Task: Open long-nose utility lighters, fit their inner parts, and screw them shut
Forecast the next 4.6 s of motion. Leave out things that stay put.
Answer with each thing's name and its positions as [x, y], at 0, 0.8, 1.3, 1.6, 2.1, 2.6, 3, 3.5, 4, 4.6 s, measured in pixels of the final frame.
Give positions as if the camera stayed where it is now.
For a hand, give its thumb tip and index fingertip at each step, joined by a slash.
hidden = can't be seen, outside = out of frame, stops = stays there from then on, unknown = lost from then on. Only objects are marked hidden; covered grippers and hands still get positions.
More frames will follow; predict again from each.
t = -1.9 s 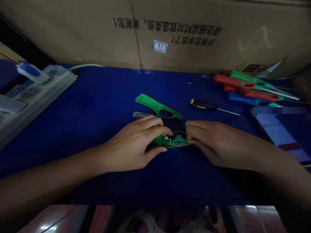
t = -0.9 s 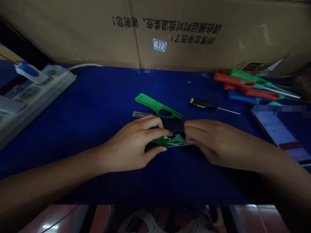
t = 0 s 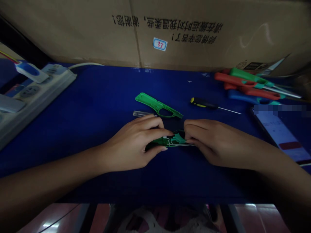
green lighter casing half: [162, 141] [163, 150] stops
lighter trigger and metal nozzle assembly: [181, 140] [181, 138] [181, 136] [181, 133] [182, 131] [181, 130] [182, 132] [181, 131] [181, 129] [178, 129]
left hand: [165, 145]/[173, 136] [166, 139]/[176, 136] [167, 137]/[172, 136] [165, 135]/[170, 132] [166, 133]/[171, 130] [165, 133]/[170, 129] [166, 136]/[168, 132] [166, 135]/[168, 132] [166, 137]/[179, 129] [169, 133]/[172, 131]
right hand: [195, 140]/[193, 147] [192, 136]/[190, 142] [192, 135]/[189, 142] [192, 130]/[185, 135] [192, 129]/[185, 133] [194, 130]/[186, 134] [198, 130]/[187, 138] [186, 136]/[180, 130] [180, 131]/[182, 127] [178, 131]/[178, 130]

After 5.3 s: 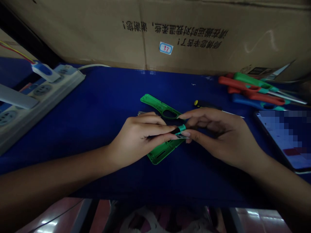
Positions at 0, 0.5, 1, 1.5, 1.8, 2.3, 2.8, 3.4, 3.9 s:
green lighter casing half: [165, 150] [166, 146] [166, 142] [169, 143] stops
lighter trigger and metal nozzle assembly: [183, 130] [183, 133] [184, 134] [183, 134] [182, 134] [183, 134] [184, 133] [183, 137] [184, 138]
left hand: [177, 138]/[181, 133] [174, 152]/[175, 132] [168, 146]/[172, 138] [171, 148]/[172, 141] [170, 147]/[174, 136] [170, 146]/[177, 134] [169, 146]/[176, 136] [168, 147]/[175, 137] [167, 148]/[175, 139]
right hand: [183, 133]/[179, 122] [183, 133]/[177, 128] [187, 132]/[179, 129] [185, 132]/[177, 132] [183, 131]/[183, 128] [181, 131]/[178, 131] [190, 134]/[182, 136] [189, 137]/[187, 144] [194, 138]/[187, 145]

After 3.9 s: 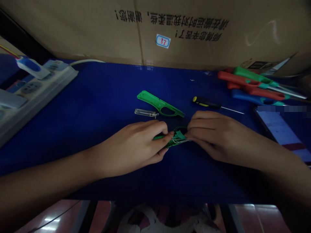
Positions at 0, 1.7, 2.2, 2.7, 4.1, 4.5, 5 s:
lighter trigger and metal nozzle assembly: [182, 136] [193, 137] [193, 137] [193, 137] [188, 137] [190, 138] [193, 137]
left hand: [166, 146]/[173, 137] [147, 138]/[175, 132] [147, 136]/[173, 133] [147, 136]/[175, 133] [159, 144]/[169, 141] stops
right hand: [193, 136]/[186, 143] [206, 136]/[196, 139] [204, 134]/[196, 138] [202, 136]/[196, 140] [179, 145]/[173, 144] [183, 143]/[178, 144] [206, 153]/[190, 148]

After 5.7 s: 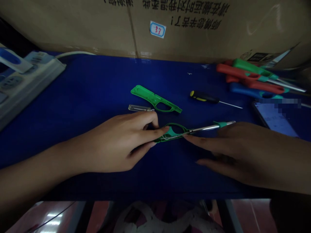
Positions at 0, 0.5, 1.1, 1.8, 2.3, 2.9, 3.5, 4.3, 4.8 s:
right hand: [203, 158]/[183, 144] [209, 168]/[181, 140] [194, 147]/[182, 142] [205, 167]/[182, 139] [195, 152]/[187, 139] [193, 143]/[187, 140] [200, 147]/[186, 145] [195, 160]/[187, 140] [186, 151]/[186, 138]

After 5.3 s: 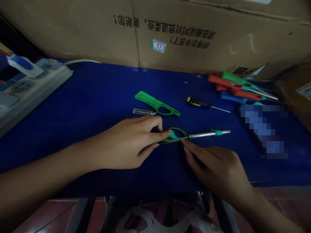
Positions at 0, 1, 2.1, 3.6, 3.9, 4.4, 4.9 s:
right hand: [189, 149]/[184, 143] [185, 149]/[182, 141] [193, 145]/[189, 138] [197, 143]/[187, 144] [197, 147]/[193, 147] [198, 156]/[192, 155] [202, 141]/[193, 134]

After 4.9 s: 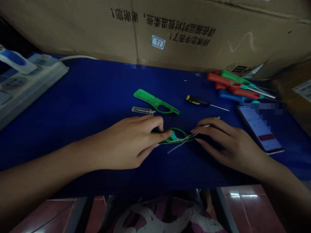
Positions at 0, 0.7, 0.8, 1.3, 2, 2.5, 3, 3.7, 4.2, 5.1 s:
green lighter casing half: [166, 139] [166, 139] [166, 139] [166, 139] [165, 134] [163, 130] [163, 128] stops
lighter trigger and metal nozzle assembly: [190, 137] [188, 139] [188, 140] [188, 139] [184, 133] [176, 128] [174, 126] [178, 126] stops
left hand: [155, 141]/[173, 134] [156, 141]/[174, 135] [156, 141]/[174, 134] [154, 141]/[174, 135] [153, 135]/[171, 129] [158, 132]/[166, 128] [161, 133]/[163, 132] [149, 131]/[173, 129] [149, 131]/[171, 129] [151, 132]/[170, 128]
right hand: [201, 140]/[192, 133] [202, 144]/[191, 138] [202, 143]/[191, 139] [195, 138]/[193, 143] [184, 130]/[184, 130] [172, 126]/[180, 129] [173, 128]/[175, 129] [184, 125]/[179, 128] [182, 125]/[178, 130] [182, 127]/[178, 131]

